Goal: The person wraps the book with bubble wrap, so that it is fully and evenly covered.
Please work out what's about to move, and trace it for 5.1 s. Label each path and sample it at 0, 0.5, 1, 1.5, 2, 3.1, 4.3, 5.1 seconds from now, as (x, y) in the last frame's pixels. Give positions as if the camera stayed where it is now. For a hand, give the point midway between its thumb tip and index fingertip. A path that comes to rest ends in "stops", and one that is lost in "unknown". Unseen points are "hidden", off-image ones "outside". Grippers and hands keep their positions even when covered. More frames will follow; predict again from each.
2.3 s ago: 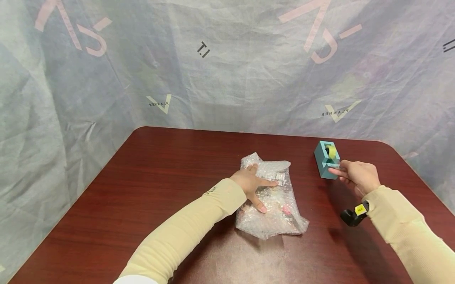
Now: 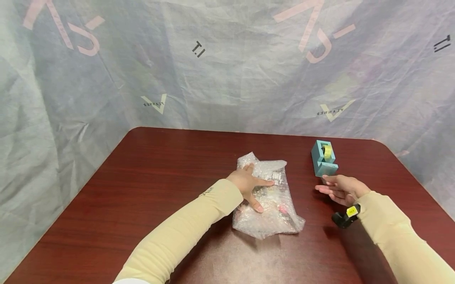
strip of clear tape: (324, 180) (327, 181) (314, 185) (317, 178) (290, 170) (273, 176) (267, 174) (266, 175)
right hand: (322, 179) (325, 179) (312, 185) (316, 175) (289, 168) (272, 175) (266, 176) (268, 177)

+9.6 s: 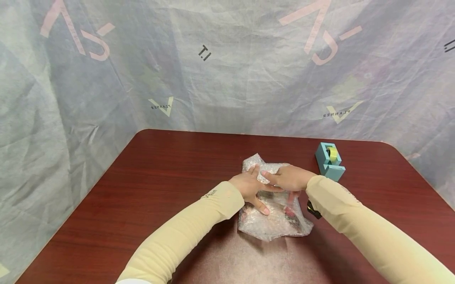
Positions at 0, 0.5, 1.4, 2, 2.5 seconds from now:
left hand: (275, 201) (277, 201) (277, 202) (270, 192) unknown
right hand: (266, 181) (271, 184) (270, 183) (277, 174) unknown

